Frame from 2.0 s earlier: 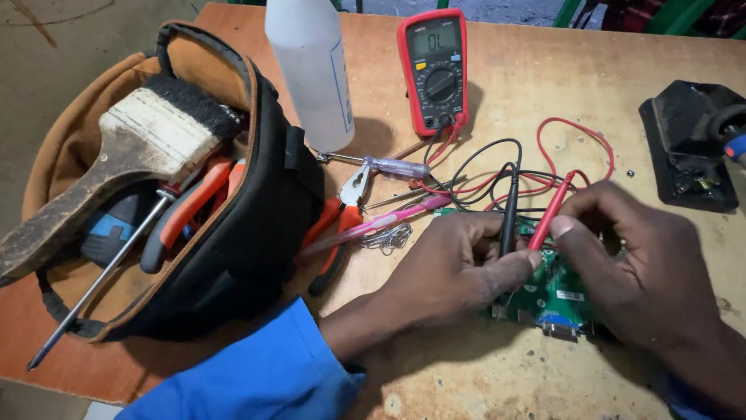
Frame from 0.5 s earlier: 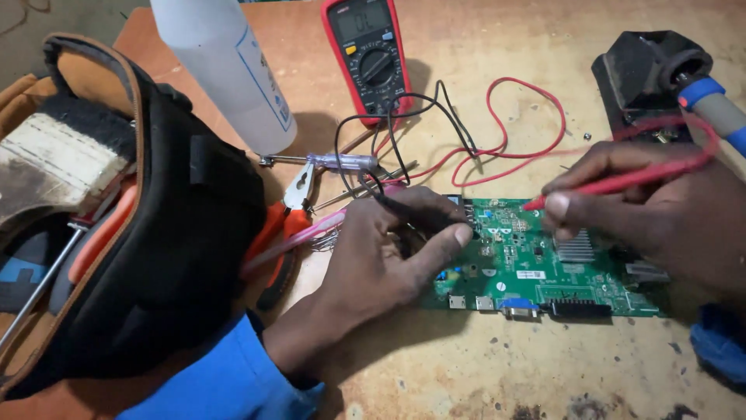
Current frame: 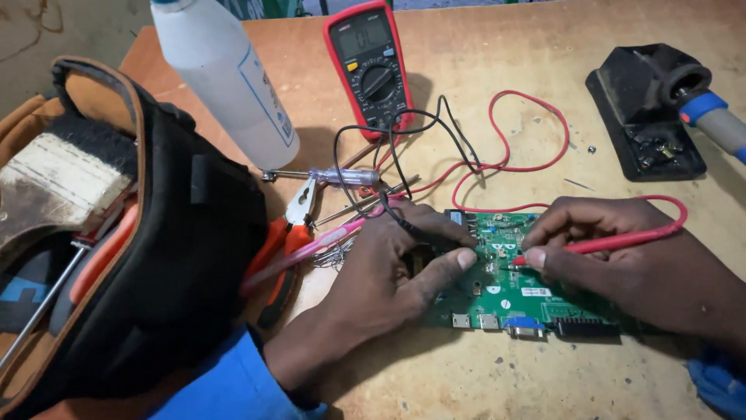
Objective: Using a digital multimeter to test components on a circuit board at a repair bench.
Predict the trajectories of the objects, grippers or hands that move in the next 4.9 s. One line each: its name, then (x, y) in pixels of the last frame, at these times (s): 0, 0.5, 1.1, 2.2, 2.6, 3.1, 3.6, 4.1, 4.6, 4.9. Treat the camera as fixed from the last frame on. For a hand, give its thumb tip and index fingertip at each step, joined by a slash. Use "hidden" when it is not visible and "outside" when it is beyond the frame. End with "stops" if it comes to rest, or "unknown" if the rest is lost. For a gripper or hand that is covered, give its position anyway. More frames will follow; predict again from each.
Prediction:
red multimeter probe: (597, 245) (589, 250) (594, 264) (591, 265) stops
black multimeter probe: (427, 236) (426, 231) (429, 230) (430, 239) (428, 238) (428, 238) (439, 247) (450, 255) (456, 257) (449, 255)
left hand: (473, 252)/(477, 249) (469, 248)/(472, 244) (471, 250)/(475, 247) (472, 257)/(477, 250) (473, 253)/(477, 250) (471, 255)/(478, 248) (468, 262)/(474, 253) (467, 270)/(479, 261) (481, 270)/(484, 264) (478, 266)/(482, 258)

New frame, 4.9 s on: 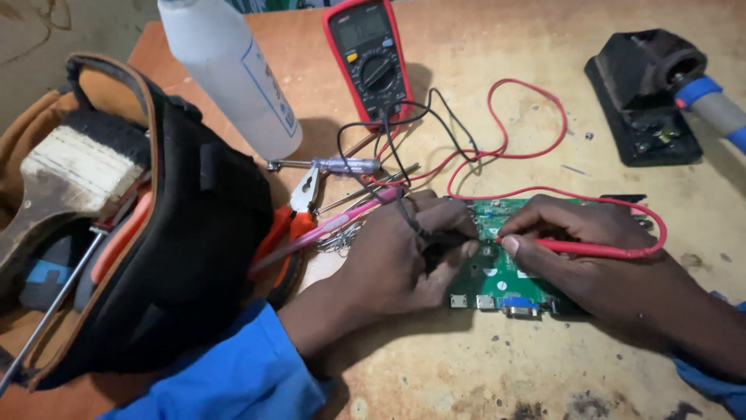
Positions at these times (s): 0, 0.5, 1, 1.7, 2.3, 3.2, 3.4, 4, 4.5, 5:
red multimeter probe: (575, 247) (574, 248) (583, 245) (583, 248) (584, 246) (585, 248) (584, 247) (586, 247) (586, 246) (593, 244)
right hand: (509, 244)/(506, 252) (508, 249)/(497, 246) (514, 244)/(507, 244) (516, 243)/(514, 254) (515, 240)/(512, 250) (517, 243)/(513, 249) (515, 244)/(514, 249) (516, 241)/(513, 249) (515, 239)/(514, 254) (521, 244)/(522, 256)

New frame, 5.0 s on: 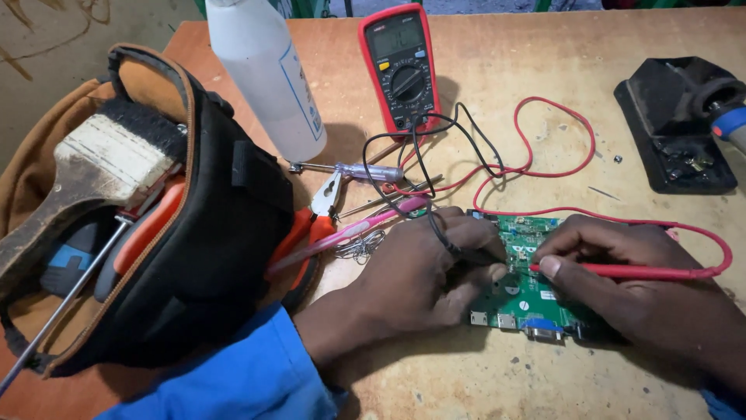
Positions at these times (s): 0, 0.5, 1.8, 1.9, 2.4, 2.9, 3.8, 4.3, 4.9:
red multimeter probe: (620, 271) (614, 272) (611, 273) (611, 272) (608, 276) (606, 279) (604, 285) (615, 286) (612, 283)
left hand: (497, 271)/(499, 265) (501, 280)/(504, 271) (491, 271)/(501, 257) (489, 271)/(499, 257) (489, 272)/(501, 259) (491, 269)/(498, 264) (481, 277)/(495, 267) (487, 272)/(492, 264) (500, 274)/(499, 261)
right hand: (544, 265)/(544, 278) (540, 266)/(541, 280) (538, 264)/(539, 274) (536, 262)/(539, 275) (536, 266)/(535, 273) (535, 269)/(535, 272) (532, 273)/(529, 272) (538, 276)/(540, 282) (534, 274)/(536, 280)

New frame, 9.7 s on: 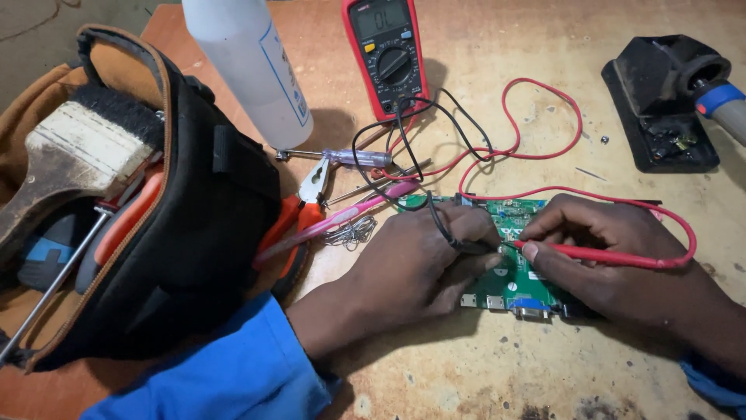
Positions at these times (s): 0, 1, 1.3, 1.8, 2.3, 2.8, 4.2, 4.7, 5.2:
black multimeter probe: (469, 246) (466, 248) (466, 249) (466, 249) (467, 249) (467, 249) (470, 242) (454, 224) (454, 225)
left hand: (497, 257)/(492, 250) (492, 258)/(489, 253) (492, 258)/(488, 253) (492, 258)/(489, 252) (493, 259)/(487, 254) (493, 258)/(486, 254) (490, 255)/(481, 250) (484, 240)/(482, 233) (485, 240)/(480, 235)

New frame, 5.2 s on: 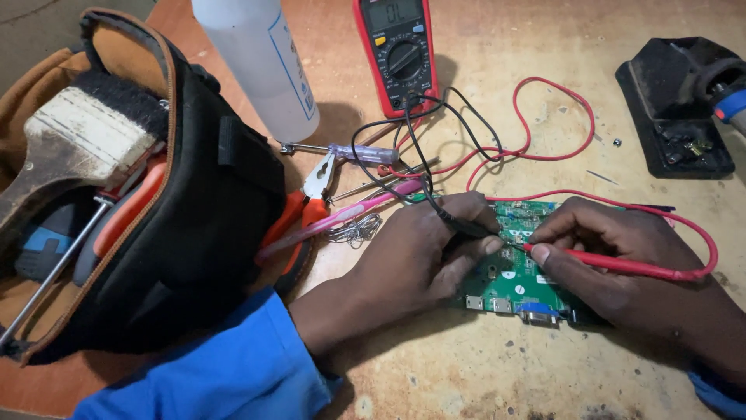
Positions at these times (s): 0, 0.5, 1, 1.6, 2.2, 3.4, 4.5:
black multimeter probe: (464, 226) (465, 230) (467, 235) stops
left hand: (495, 243)/(490, 237) (494, 245)/(492, 241) (487, 249)/(493, 242) (494, 257)/(494, 247) stops
right hand: (537, 257)/(535, 255) (539, 257)/(534, 256) (535, 258)/(530, 252) (531, 259)/(532, 262) (534, 262)/(531, 258) (538, 255)/(540, 258) (534, 261)/(545, 269)

